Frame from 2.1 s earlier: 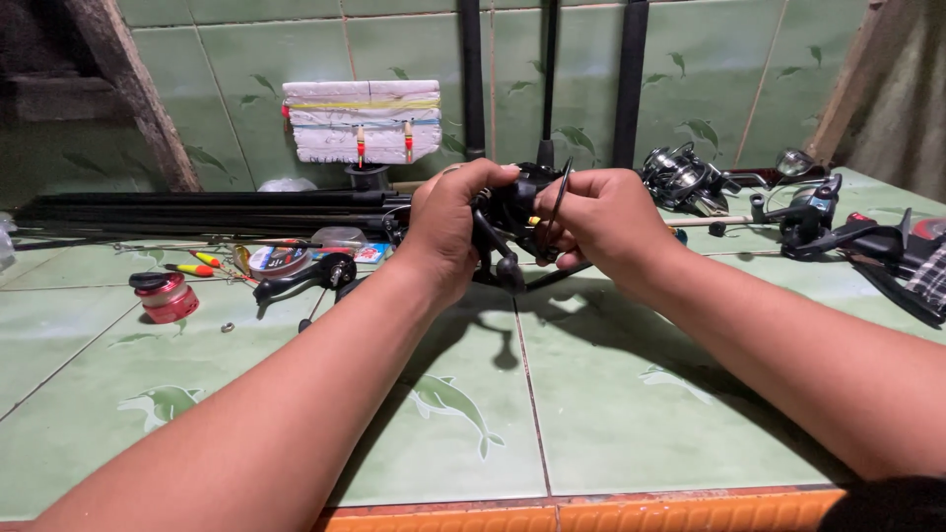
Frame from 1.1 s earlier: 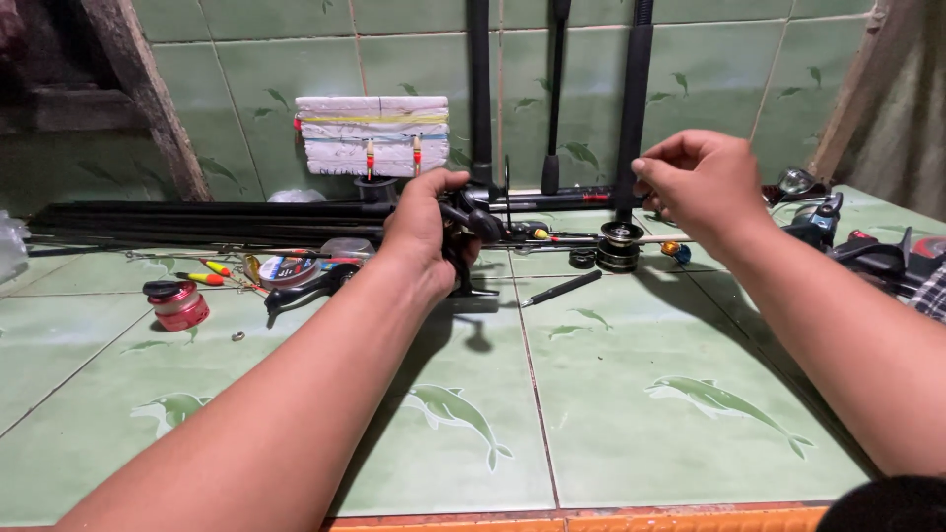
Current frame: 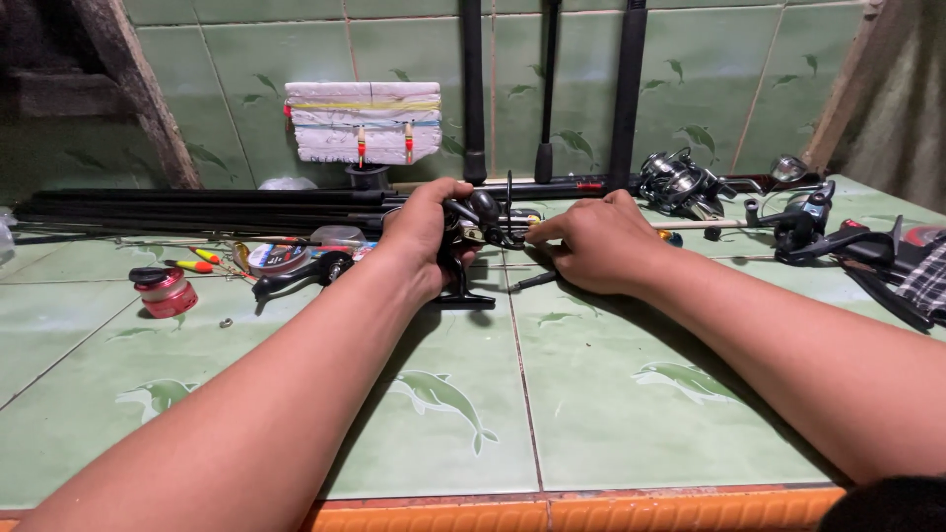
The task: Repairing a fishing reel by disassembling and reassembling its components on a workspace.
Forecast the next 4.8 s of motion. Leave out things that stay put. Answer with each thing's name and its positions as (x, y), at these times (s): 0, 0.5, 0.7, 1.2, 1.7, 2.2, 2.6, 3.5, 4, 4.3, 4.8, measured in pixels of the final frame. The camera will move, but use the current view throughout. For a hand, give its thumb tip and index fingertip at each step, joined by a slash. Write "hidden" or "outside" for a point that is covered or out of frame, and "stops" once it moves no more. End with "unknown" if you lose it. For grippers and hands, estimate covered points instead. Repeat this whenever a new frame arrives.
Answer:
black spinning reel body: (473, 222) (471, 222) (470, 222) (465, 208) (471, 193) (476, 195) (478, 193) (478, 193) (474, 193) (481, 198) (485, 211)
small silver wrench: hidden hidden hidden (528, 211) (512, 191) (518, 193) (520, 211) (522, 208) (539, 255) (521, 197) (525, 207)
left hand: (470, 188)/(455, 206) (471, 188)/(456, 206) (467, 184)/(452, 205) (450, 169)/(453, 191) (451, 157)/(463, 180) (455, 160)/(469, 181) (450, 161)/(468, 169) (449, 161)/(467, 169) (452, 156)/(467, 166) (462, 165)/(479, 174) (473, 172)/(492, 189)
right hand: (561, 257)/(532, 248) (554, 252)/(538, 250) (546, 255)/(538, 251) (539, 226)/(540, 223) (524, 206)/(507, 187) (522, 210)/(523, 184) (522, 222)/(520, 196) (524, 227)/(521, 194) (512, 237)/(511, 202) (527, 223)/(518, 189) (520, 223)/(517, 199)

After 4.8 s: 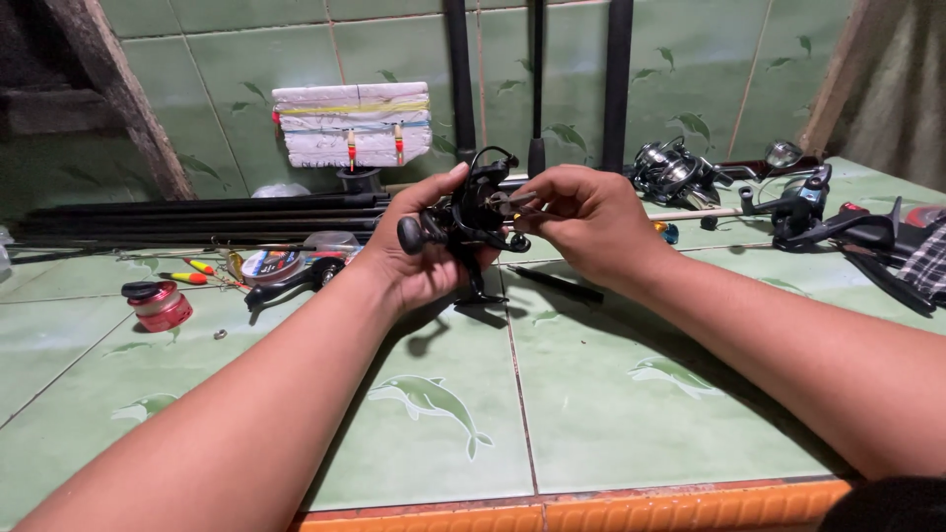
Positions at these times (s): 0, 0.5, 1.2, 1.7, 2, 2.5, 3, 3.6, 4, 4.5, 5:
black spinning reel body: (473, 211) (468, 217) (468, 210) (470, 209) (467, 209) (467, 211) (472, 212) (439, 198) (465, 212) (480, 214) (527, 212)
small silver wrench: (511, 205) (505, 210) (530, 248) (547, 275) (554, 271) (510, 217) (509, 211) (539, 175) (664, 170) (613, 279) (600, 278)
left hand: (459, 173)/(479, 189) (458, 182)/(480, 209) (454, 172)/(482, 198) (452, 172)/(478, 195) (451, 170)/(474, 203) (455, 172)/(470, 209) (464, 174)/(483, 211) (419, 149)/(443, 187) (447, 176)/(471, 200) (473, 171)/(484, 203) (523, 171)/(528, 204)
right hand: (508, 222)/(504, 198) (510, 222)/(504, 204) (522, 233)/(517, 208) (504, 250)/(506, 212) (501, 247)/(503, 215) (518, 237)/(512, 217) (525, 223)/(521, 213) (554, 190)/(546, 171) (655, 162)/(637, 140) (591, 291)/(584, 271) (626, 254)/(621, 242)

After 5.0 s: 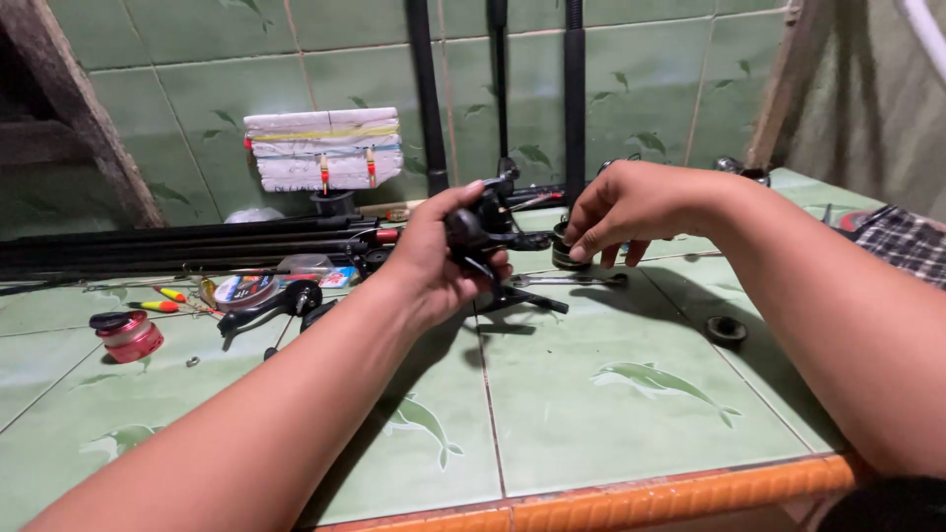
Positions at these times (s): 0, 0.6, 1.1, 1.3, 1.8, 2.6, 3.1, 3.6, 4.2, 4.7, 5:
black spinning reel body: (485, 225) (565, 216) (488, 195) (466, 195) (414, 217) (426, 242) (432, 241) (417, 232) (394, 228) stops
round black drag knob: (726, 330) (645, 295) (553, 247) (528, 250) (518, 274) stops
left hand: (478, 186)/(486, 217) (580, 174)/(566, 206) (493, 153)/(489, 183) (465, 153)/(467, 184) (379, 177)/(416, 205) (375, 213)/(397, 233) (384, 211)/(405, 233) (364, 192)/(390, 217) (328, 207)/(353, 217) stops
right hand: (580, 260)/(576, 250) (647, 301)/(642, 274) (564, 269)/(566, 250) (541, 267)/(543, 254) (498, 210)/(488, 216) (469, 182)/(486, 218) (480, 201)/(471, 198) (498, 182)/(478, 189) (472, 222)/(476, 242) (489, 235)/(460, 223) (494, 234)/(458, 180)

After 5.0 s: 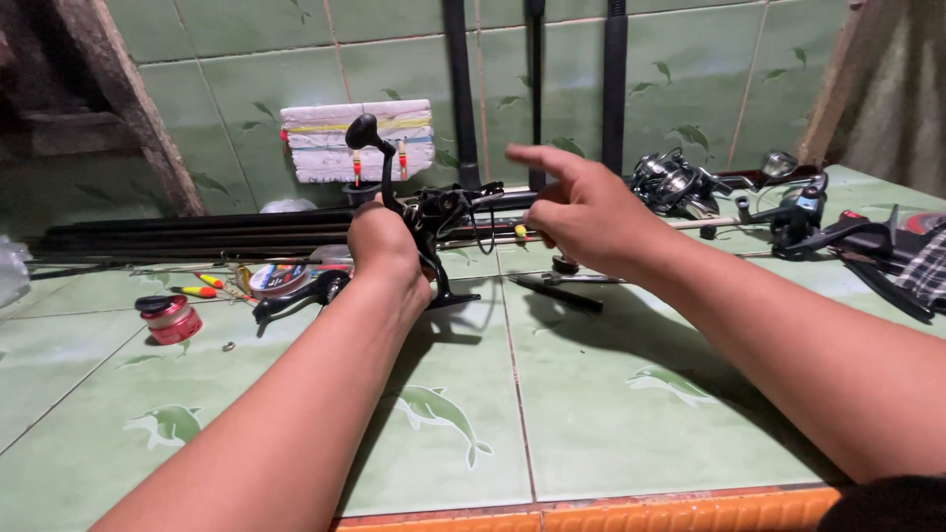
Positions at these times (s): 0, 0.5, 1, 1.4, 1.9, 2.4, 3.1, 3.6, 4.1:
black spinning reel body: (435, 216) (438, 216) (451, 187) (542, 139) (525, 155) (524, 170) (526, 168) (534, 164) (524, 166)
left hand: (373, 198)/(398, 203) (381, 197)/(403, 204) (431, 200)/(442, 197) (481, 208)/(466, 195) (473, 193)/(469, 213) (447, 185)/(437, 175) (458, 224)/(450, 217) (470, 233)/(467, 232) (450, 165)/(444, 165)
right hand: (537, 224)/(502, 171) (531, 262)/(517, 271) (496, 182)/(483, 204) (565, 146)/(605, 179) (541, 177)/(596, 193) (545, 189)/(592, 196) (561, 177)/(606, 186) (570, 172)/(615, 182) (569, 179)/(617, 189)

